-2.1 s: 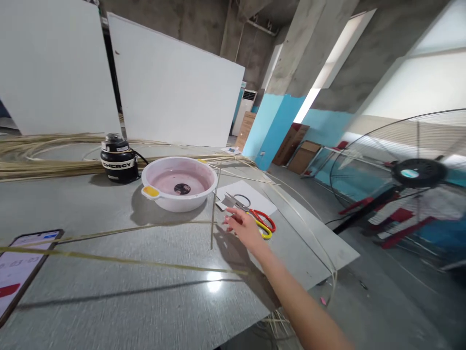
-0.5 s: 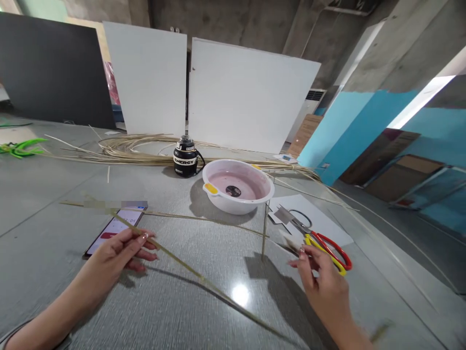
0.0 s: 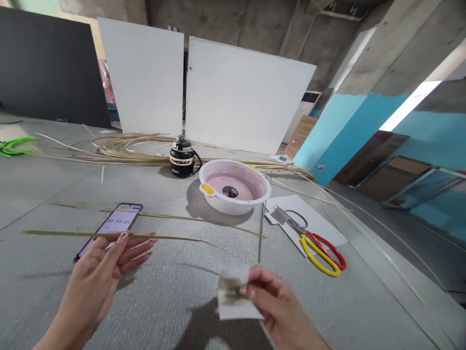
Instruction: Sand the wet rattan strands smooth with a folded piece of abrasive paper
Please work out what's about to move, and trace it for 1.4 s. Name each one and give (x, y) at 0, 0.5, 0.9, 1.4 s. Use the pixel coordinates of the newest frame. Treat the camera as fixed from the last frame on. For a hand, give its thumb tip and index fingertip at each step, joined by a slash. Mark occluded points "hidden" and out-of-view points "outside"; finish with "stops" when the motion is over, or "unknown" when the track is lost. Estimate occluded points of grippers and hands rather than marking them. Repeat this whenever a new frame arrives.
thin rattan strand: (175, 239) (176, 260) (173, 264) (176, 283)
folded white abrasive paper: (237, 293) (215, 268) (206, 258) (197, 270)
left hand: (135, 233)/(130, 233) (137, 254)/(134, 255) (142, 260)/(136, 258) (182, 278)/(190, 284)
right hand: (240, 287)/(242, 283) (224, 273)/(221, 263) (221, 261)/(220, 264) (209, 261)/(212, 271)

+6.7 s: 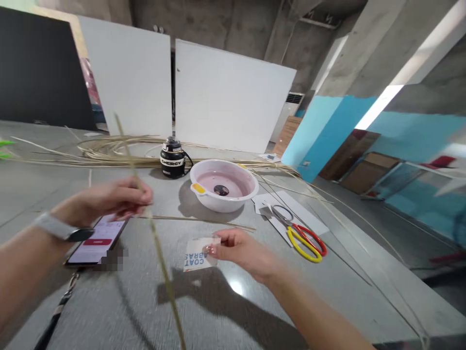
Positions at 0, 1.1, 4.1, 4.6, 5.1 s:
thin rattan strand: (160, 258) (226, 221) hidden hidden hidden
folded white abrasive paper: (200, 254) (221, 212) (285, 223) (256, 285) (216, 294)
left hand: (152, 203)/(144, 206) (199, 243)/(204, 254) unknown
right hand: (207, 251)/(207, 254) (227, 212)/(223, 212) (293, 222)/(292, 221) (260, 278)/(253, 281) (227, 290)/(215, 288)

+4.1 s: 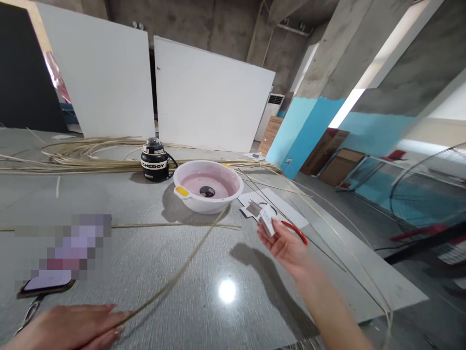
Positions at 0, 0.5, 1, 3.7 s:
folded white abrasive paper: (267, 220) (238, 288) (197, 303) (231, 251)
right hand: (274, 219)/(274, 218) (241, 281)/(236, 284) (208, 297)/(197, 296) (238, 250)/(232, 248)

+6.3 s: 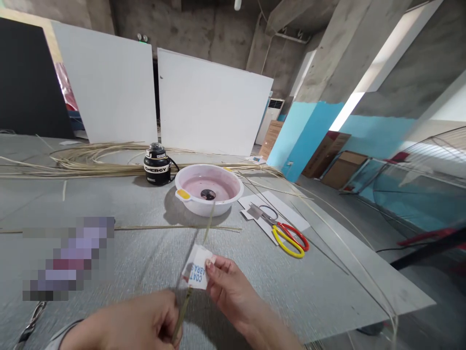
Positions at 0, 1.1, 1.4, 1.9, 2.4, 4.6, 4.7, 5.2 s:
thin rattan strand: (189, 287) (194, 297) (180, 296) (141, 293) (83, 287) (165, 303) (161, 298) (154, 281)
folded white abrasive paper: (197, 266) (220, 246) (280, 217) (207, 320) hidden (247, 244) (261, 237) (284, 235)
right hand: (203, 263)/(196, 264) (225, 244)/(224, 243) (275, 219)/(281, 220) (210, 303)/(204, 291) unknown

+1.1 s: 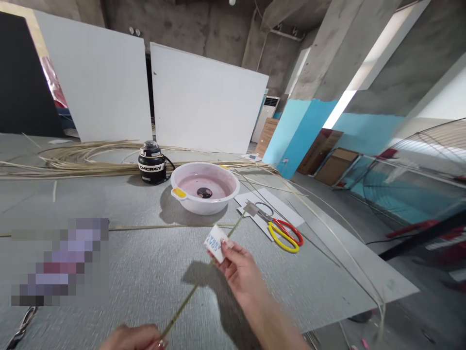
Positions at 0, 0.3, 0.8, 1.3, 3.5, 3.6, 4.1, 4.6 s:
thin rattan strand: (191, 295) (176, 295) (134, 294) (73, 291) (161, 302) (157, 297) (150, 281) (139, 260)
folded white abrasive paper: (216, 243) (275, 213) (203, 317) hidden (243, 241) (257, 233) (279, 231) (204, 270)
right hand: (221, 241)/(220, 240) (270, 215)/(276, 216) (206, 301)/(200, 289) unknown

